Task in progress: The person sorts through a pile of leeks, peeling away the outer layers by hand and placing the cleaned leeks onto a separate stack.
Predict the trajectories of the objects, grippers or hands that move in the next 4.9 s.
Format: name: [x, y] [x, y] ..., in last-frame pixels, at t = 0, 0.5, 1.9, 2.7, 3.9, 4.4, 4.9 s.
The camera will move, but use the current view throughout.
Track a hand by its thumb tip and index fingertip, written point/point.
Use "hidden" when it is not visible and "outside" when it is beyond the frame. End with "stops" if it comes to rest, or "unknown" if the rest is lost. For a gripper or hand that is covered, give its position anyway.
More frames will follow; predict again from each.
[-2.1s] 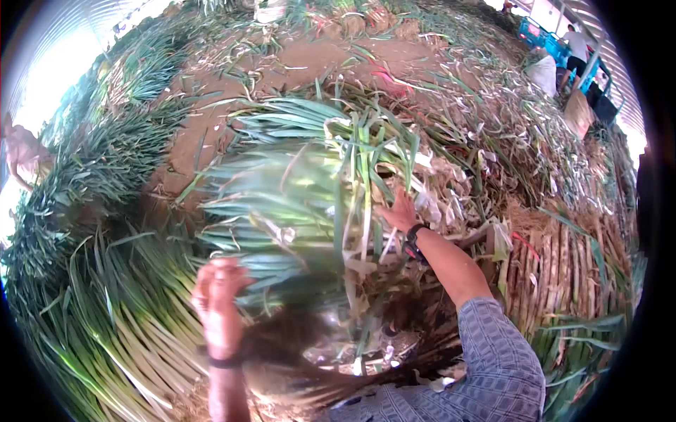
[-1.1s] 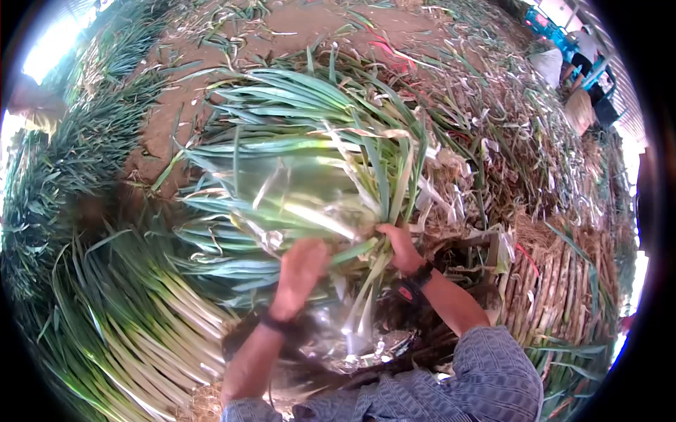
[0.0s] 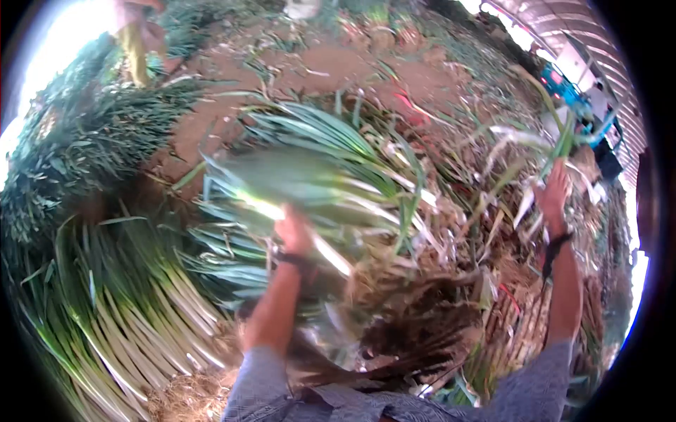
bunch of leeks: [287, 219] [293, 224] [306, 252] [280, 290] [279, 281] [279, 302] [287, 304]
left hand: [289, 204]/[301, 219] [295, 209]/[303, 224] [318, 243]/[317, 251] [290, 285]/[290, 294] [288, 278]/[291, 274] [292, 285]/[294, 285] [304, 295]/[298, 290]
right hand: [534, 181]/[552, 160] [339, 281]/[338, 291] [369, 278]/[367, 280] [378, 299]/[365, 303] [371, 404]/[366, 394] [327, 383]/[335, 382] [322, 384]/[332, 381]

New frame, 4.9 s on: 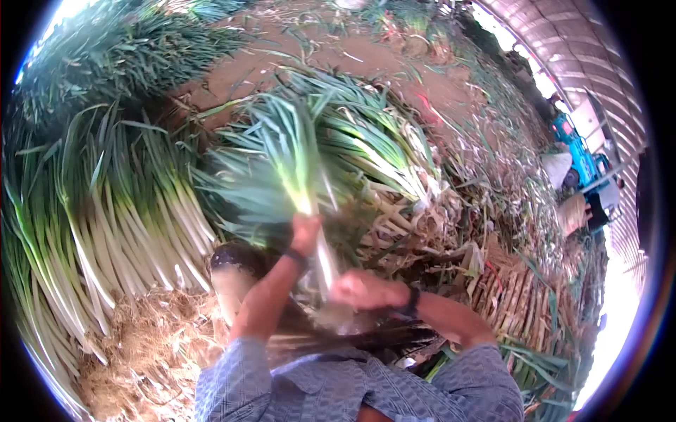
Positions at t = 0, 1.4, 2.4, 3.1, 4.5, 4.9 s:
bunch of leeks: [308, 214] [12, 237] hidden hidden hidden hidden
bunch of leeks: hidden hidden hidden [388, 171] [343, 160] [331, 156]
left hand: [319, 219]/[313, 215] [30, 270]/[26, 249] [102, 230]/[97, 216] [378, 193]/[379, 195] [357, 141]/[356, 148] [348, 131]/[347, 138]
right hand: [336, 292]/[344, 294] [206, 323]/[170, 276] [388, 235]/[389, 233] [416, 195]/[420, 185] [375, 203]/[369, 215] [410, 241]/[410, 240]

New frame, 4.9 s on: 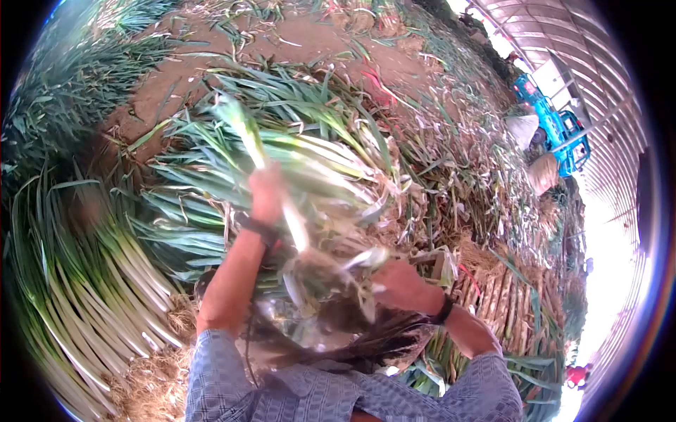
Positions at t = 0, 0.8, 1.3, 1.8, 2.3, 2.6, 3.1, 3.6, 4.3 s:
bunch of leeks: [268, 177] [273, 212] [271, 217] [279, 222] [290, 228] [288, 244] [314, 247] [263, 230] [241, 246]
left hand: [276, 160]/[275, 169] [289, 195]/[288, 206] [287, 198]/[286, 206] [289, 202]/[289, 212] [293, 228]/[296, 234] [300, 251]/[299, 253] [329, 262]/[326, 262] [274, 241]/[275, 241] [252, 247]/[253, 253]
right hand: [365, 295]/[366, 288] [349, 192]/[350, 182] [339, 202]/[347, 194] [343, 209]/[336, 198] [356, 242]/[351, 229] [325, 283]/[324, 263] [358, 370]/[362, 345] [301, 336]/[310, 319] [361, 258]/[359, 251]

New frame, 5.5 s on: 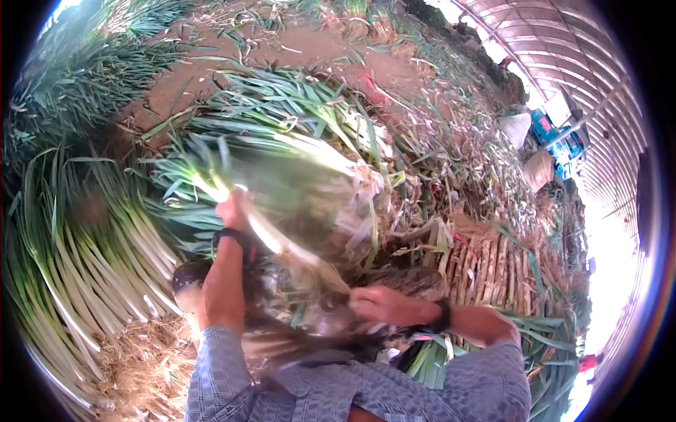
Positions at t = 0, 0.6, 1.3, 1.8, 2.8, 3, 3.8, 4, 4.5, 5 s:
bunch of leeks: [239, 207] [237, 216] [241, 203] [246, 198] [243, 198] [246, 208] [252, 201] [249, 196] [250, 204] [234, 202]
leek with long green leaves: hidden [304, 185] [314, 186] [403, 147] [270, 171] [269, 178] [270, 177] [277, 195] [271, 212] [258, 214]
left hand: [235, 192]/[237, 196] [247, 209]/[247, 214] [251, 194]/[251, 195] [257, 194]/[254, 193] [258, 203]/[247, 192] [255, 205]/[250, 201] [261, 200]/[259, 197] [255, 192]/[254, 192] [251, 195]/[257, 196] [226, 185]/[229, 193]
right hand: [356, 303]/[359, 309] [344, 191]/[343, 191] [327, 204]/[331, 204] [400, 137]/[399, 139] [298, 208]/[297, 210] [303, 210]/[304, 213] [302, 200]/[308, 206] [311, 212]/[317, 211] [321, 197]/[321, 204] [363, 227]/[356, 229]

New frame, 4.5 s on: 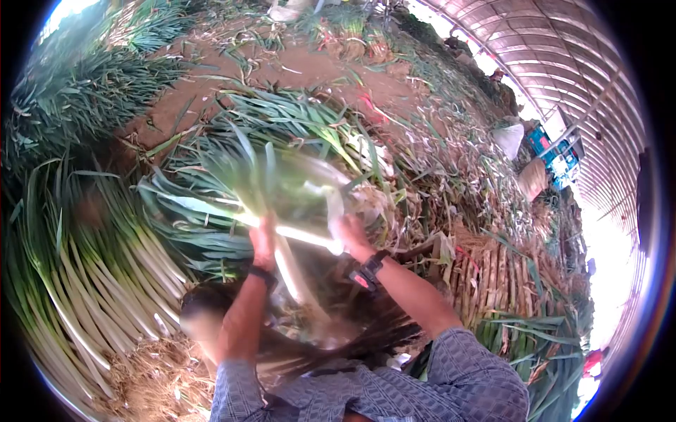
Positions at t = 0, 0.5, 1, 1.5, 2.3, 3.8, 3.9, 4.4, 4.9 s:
bunch of leeks: [264, 224] [246, 222] [253, 225] [248, 226] [267, 229] [268, 221] [258, 221] [273, 233] [276, 237]
leek with long green leaves: [285, 231] [270, 233] [278, 236] [270, 238] hidden hidden hidden hidden hidden
left hand: [265, 215]/[270, 216] [239, 205]/[241, 213] [257, 205]/[255, 213] [246, 206]/[249, 215] [276, 216]/[272, 220] [257, 202]/[264, 199] [249, 202]/[255, 201] [268, 215]/[272, 215] [279, 226]/[282, 228]
right hand: [334, 217]/[333, 223] [377, 243]/[371, 245] [340, 265]/[337, 245] [426, 272]/[418, 265] [327, 285]/[328, 274] [320, 280]/[316, 275] [344, 318]/[339, 314] [345, 271]/[338, 259] [319, 281]/[317, 268]

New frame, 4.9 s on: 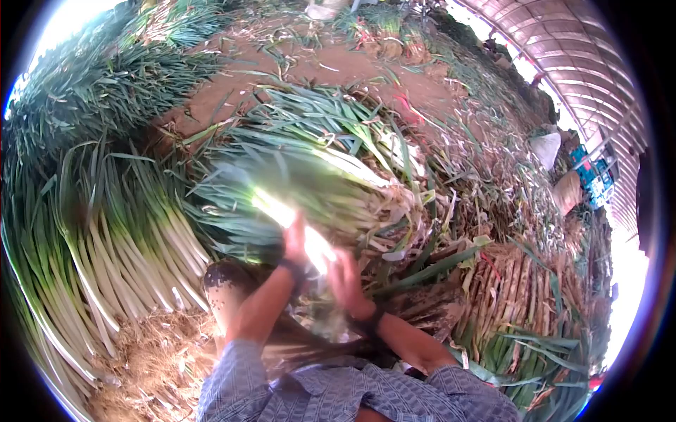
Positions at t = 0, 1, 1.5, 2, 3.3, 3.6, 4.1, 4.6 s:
bunch of leeks: [296, 224] [324, 263] [319, 263] [313, 273] [308, 258] hidden hidden hidden
left hand: [301, 214]/[304, 217] [288, 343]/[284, 310] [309, 339]/[309, 308] [311, 326]/[307, 314] [271, 340]/[278, 302] [27, 289]/[23, 263] unknown
right hand: [331, 270]/[331, 257] [323, 260]/[313, 253] [332, 247]/[304, 248] [325, 258]/[331, 266] [319, 253]/[311, 231] [114, 320]/[82, 233] [327, 247]/[329, 240] [374, 233]/[375, 231]

